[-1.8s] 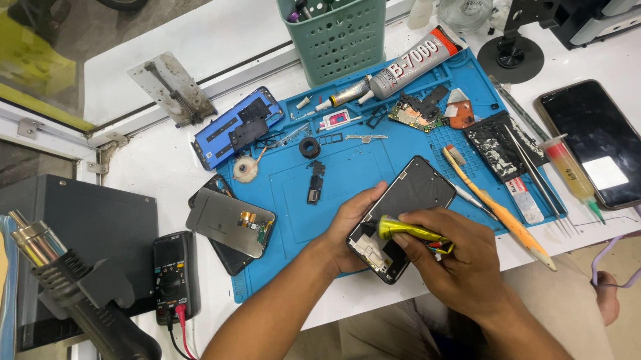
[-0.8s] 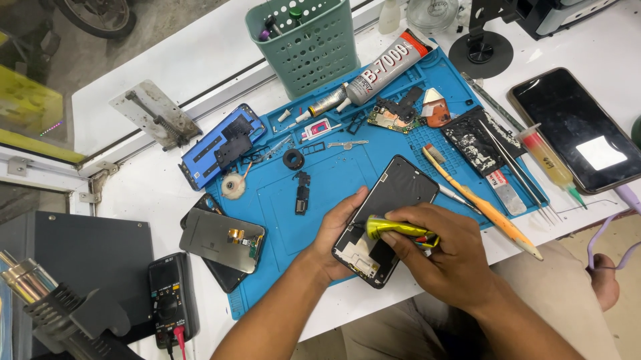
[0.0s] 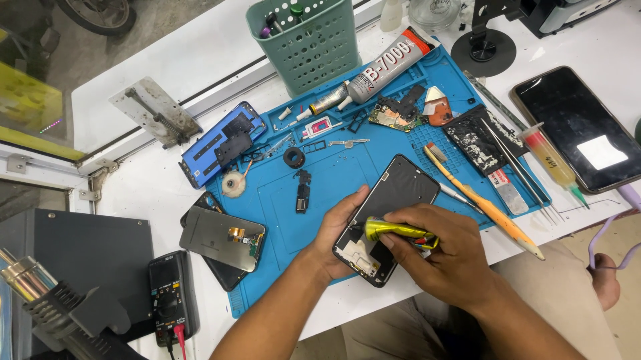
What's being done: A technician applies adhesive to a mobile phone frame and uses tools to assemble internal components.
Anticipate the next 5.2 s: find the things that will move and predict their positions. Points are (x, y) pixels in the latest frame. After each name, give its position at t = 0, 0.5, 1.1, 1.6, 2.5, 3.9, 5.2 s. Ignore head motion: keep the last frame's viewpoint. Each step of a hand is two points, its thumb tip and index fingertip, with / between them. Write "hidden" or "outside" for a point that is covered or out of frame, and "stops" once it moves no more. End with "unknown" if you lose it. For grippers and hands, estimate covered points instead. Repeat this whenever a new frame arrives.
yellow adhesive tube: (398, 231) (398, 228) (400, 224) (404, 218) (409, 214) (409, 215) (414, 214)
left hand: (368, 189)/(392, 210) (369, 189)/(398, 209) (370, 187)/(396, 215) (370, 188)/(398, 213) (367, 188)/(399, 217) (369, 189)/(400, 214) (374, 193)/(407, 216)
right hand: (384, 239)/(385, 220) (386, 236)/(388, 217) (387, 231)/(392, 212) (392, 226)/(394, 207) (396, 221)/(399, 204) (396, 222)/(398, 203) (402, 222)/(402, 203)

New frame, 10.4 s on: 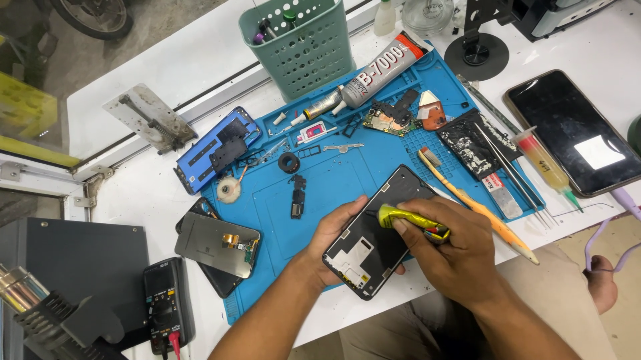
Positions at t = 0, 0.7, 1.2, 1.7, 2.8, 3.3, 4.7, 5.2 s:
yellow adhesive tube: (410, 220) (414, 216) (426, 205) (406, 219) stops
right hand: (398, 225)/(399, 206) (402, 222)/(402, 204) (409, 214)/(417, 194) (395, 218)/(400, 208) (393, 218)/(399, 207) (394, 217)/(402, 206) (391, 217)/(401, 207) (390, 217)/(397, 208)

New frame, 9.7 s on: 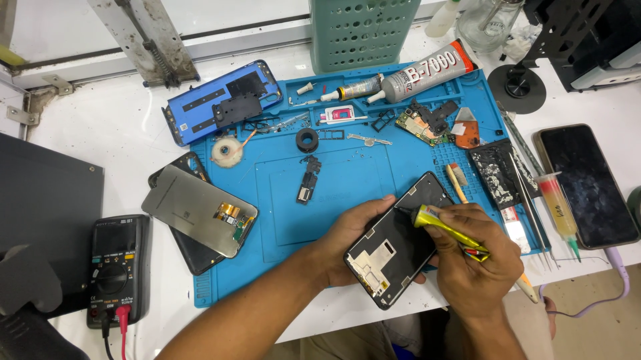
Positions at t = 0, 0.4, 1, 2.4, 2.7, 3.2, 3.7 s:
yellow adhesive tube: (447, 229) (447, 232) (451, 231) outside outside stops
left hand: (395, 196)/(435, 227) (394, 196)/(433, 229) (394, 196)/(433, 230) (399, 200)/(449, 228) stops
right hand: (429, 225)/(444, 218) (427, 227)/(442, 221) (432, 230)/(446, 217) outside outside stops

